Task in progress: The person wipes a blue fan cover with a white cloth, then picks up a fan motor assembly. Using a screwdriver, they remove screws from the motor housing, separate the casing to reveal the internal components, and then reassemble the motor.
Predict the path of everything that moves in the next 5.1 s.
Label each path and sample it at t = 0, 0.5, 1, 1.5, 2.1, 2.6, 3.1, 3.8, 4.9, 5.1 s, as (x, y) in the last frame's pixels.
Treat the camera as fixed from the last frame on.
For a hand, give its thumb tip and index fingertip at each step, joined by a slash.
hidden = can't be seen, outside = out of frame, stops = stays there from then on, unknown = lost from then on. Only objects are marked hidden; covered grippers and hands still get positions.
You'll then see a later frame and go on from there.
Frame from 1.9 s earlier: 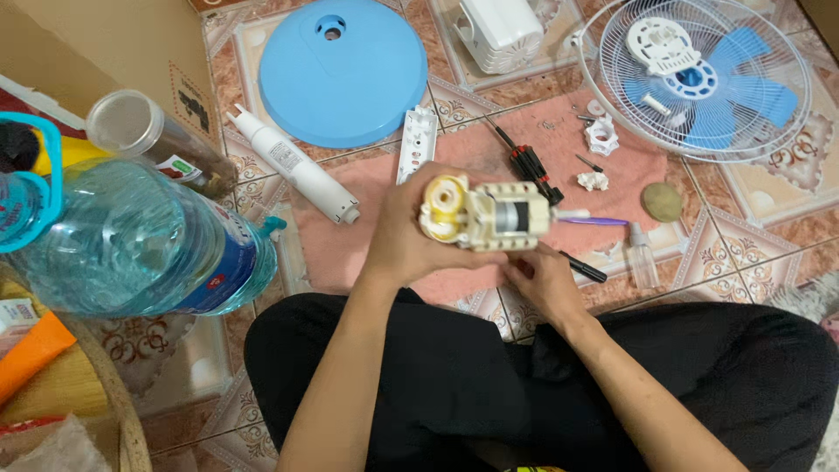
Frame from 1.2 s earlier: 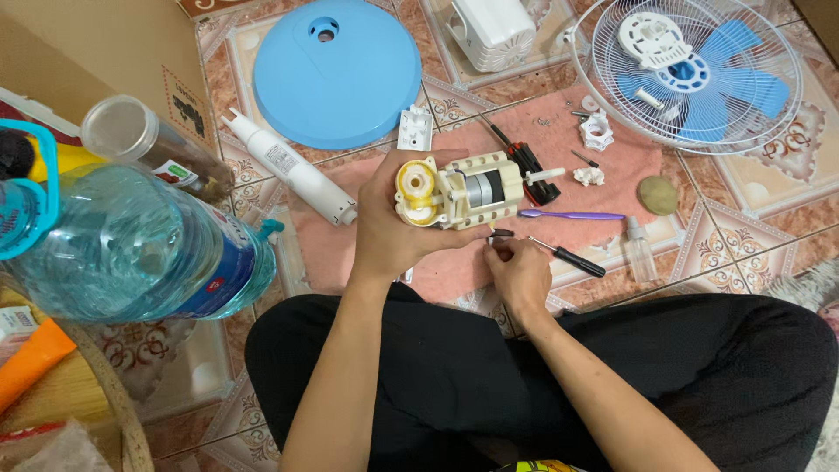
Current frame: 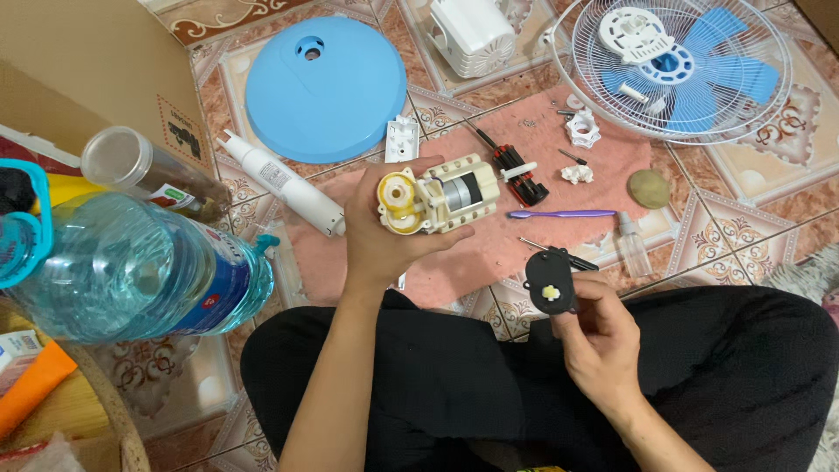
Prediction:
cream fan motor assembly: (443, 195) (458, 204) (490, 227) (476, 235) (480, 215) (469, 212) (465, 203) (480, 205) (482, 215) (483, 220)
black gearbox cover with white pin: (549, 282) (574, 254) (473, 186) (448, 201) (429, 211) (443, 207) (435, 197) (437, 203) (442, 214) (444, 216)
left hand: (470, 239)/(422, 179) (477, 248)/(437, 185) (508, 275)/(469, 213) (507, 264)/(468, 205) (499, 257)/(465, 189) (487, 241)/(465, 188) (511, 244)/(469, 183) (505, 251)/(461, 187) (503, 264)/(454, 184) (507, 269)/(458, 189)
right hand: (557, 310)/(560, 298) (603, 289)/(605, 277) (484, 168)/(498, 162) (452, 174)/(476, 176) (438, 230)/(434, 175) (451, 278)/(430, 172) (539, 111)/(537, 223) (527, 268)/(523, 263) (501, 184)/(498, 182) (469, 183)/(467, 178)

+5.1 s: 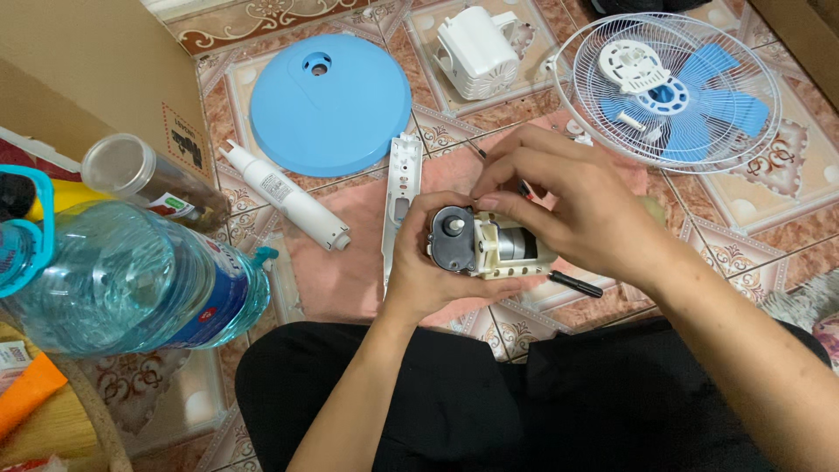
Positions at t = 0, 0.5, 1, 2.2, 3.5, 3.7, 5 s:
cream fan motor assembly: (493, 244) (494, 246) (499, 250) (496, 248) (477, 217) (481, 219) (479, 234)
black gearbox cover with white pin: (454, 239) (451, 235) (457, 238) (456, 236) (440, 213) (446, 217) (459, 223)
left hand: (515, 293)/(469, 213) (512, 292)/(469, 207) (512, 297)/(474, 211) (511, 299)/(470, 209) (489, 259)/(436, 189) (499, 262)/(445, 192) (506, 257)/(457, 199)
right hand: (483, 209)/(481, 204) (477, 208)/(473, 201) (484, 222)/(484, 213) (500, 212)/(519, 220) (492, 297)/(493, 287) (495, 298)/(502, 288) (448, 233)/(440, 224)

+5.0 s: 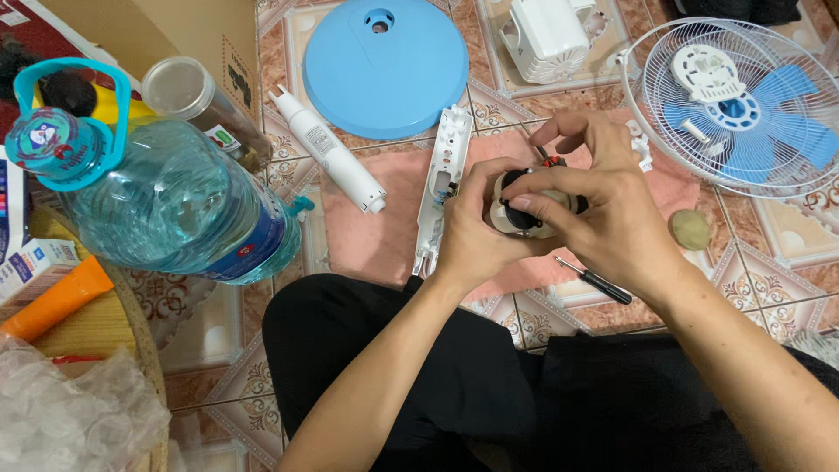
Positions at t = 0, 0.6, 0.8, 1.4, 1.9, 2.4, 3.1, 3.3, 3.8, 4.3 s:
cream fan motor assembly: (539, 215) (527, 220) (520, 218) (519, 217) (521, 216) (508, 218) (506, 227) (512, 214) (541, 199) (536, 194)
black gearbox cover with white pin: (520, 201) (519, 200) (519, 204) (521, 203) (521, 202) (519, 201) (516, 199) (516, 198) (512, 190) (500, 188)
left hand: (562, 242)/(524, 175) (555, 246)/(525, 177) (552, 242)/(522, 177) (549, 245)/(516, 183) (561, 241)/(522, 182) (548, 242)/(518, 186) (548, 252)/(521, 238) (549, 243)/(520, 185) (558, 239)/(508, 170) (562, 235)/(503, 169)
right hand: (514, 207)/(507, 196) (512, 201)/(518, 204) (534, 199)/(532, 205) (542, 196)/(530, 198) (516, 193)/(515, 194) (535, 201)/(529, 192) (519, 190)/(517, 195) (507, 207)/(548, 187) (604, 249)/(602, 232) (561, 273)/(565, 273)

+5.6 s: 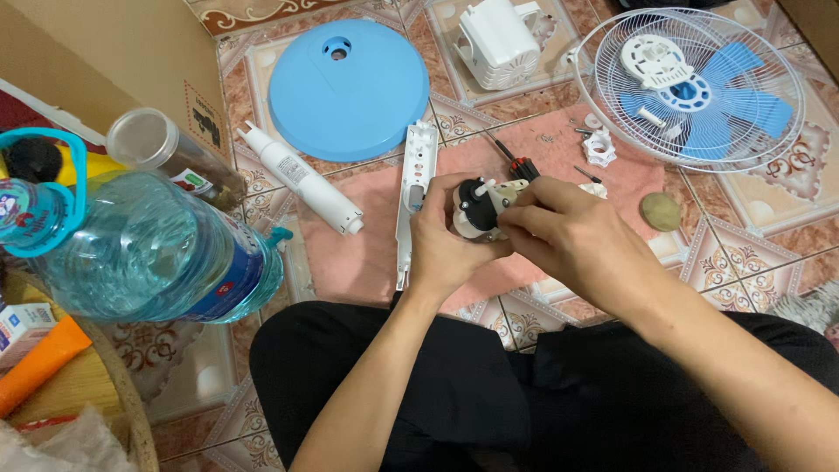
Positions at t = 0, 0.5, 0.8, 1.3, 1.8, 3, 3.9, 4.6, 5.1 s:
cream fan motor assembly: (493, 210) (490, 213) (486, 213) (487, 216) (508, 211) (525, 229) (525, 230) (516, 227) (514, 229)
black gearbox cover with white pin: (477, 205) (479, 208) (478, 208) (479, 211) (478, 205) (494, 224) (498, 226) (488, 217) (491, 218)
small black screwdriver: (580, 279) (580, 279) (580, 279) (580, 279) (580, 279) (595, 228) (586, 227) (578, 208) (575, 218)
left hand: (514, 245)/(479, 189) (520, 246)/(481, 192) (522, 248)/(482, 193) (520, 249)/(484, 195) (529, 248)/(480, 190) (541, 272)/(502, 202) (546, 272)/(509, 205) (539, 266)/(498, 200) (537, 265)/(496, 205)
right hand: (506, 241)/(503, 229) (521, 248)/(526, 254) (512, 236)/(533, 251) (509, 239)/(533, 250) (595, 224)/(592, 214) (627, 251)/(600, 220) (600, 248)/(579, 219) (594, 214)/(555, 205) (553, 227)/(580, 214)

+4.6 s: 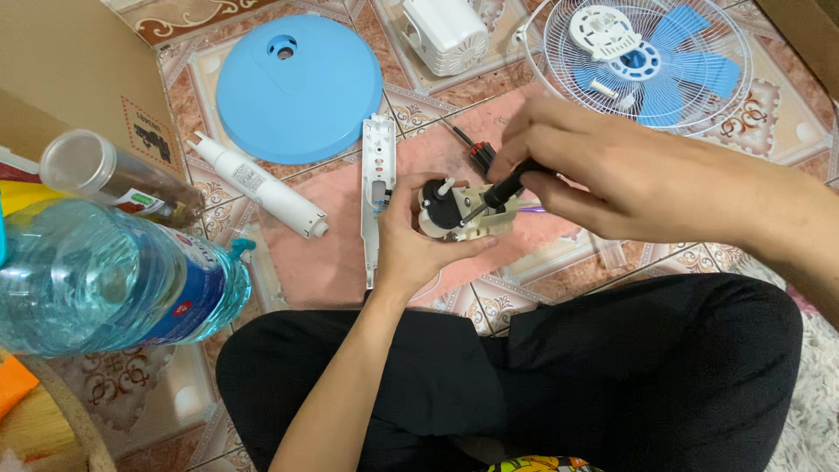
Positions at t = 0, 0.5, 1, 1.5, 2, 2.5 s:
black gearbox cover with white pin: (439, 205) (444, 205) (446, 205) (453, 206) (455, 210) (462, 217)
small black screwdriver: (503, 189) (511, 199) (518, 184) (525, 185) (521, 210) (540, 233)
left hand: (494, 249)/(447, 187) (494, 248)/(448, 192) (494, 249)/(451, 194) (494, 250)/(454, 197) (492, 251)/(456, 202) (493, 261)/(466, 204)
right hand: (531, 193)/(493, 187) (499, 209)/(526, 193) (505, 209)/(510, 202) (515, 219)/(506, 192) (517, 202)/(560, 245) (535, 257)/(535, 238)

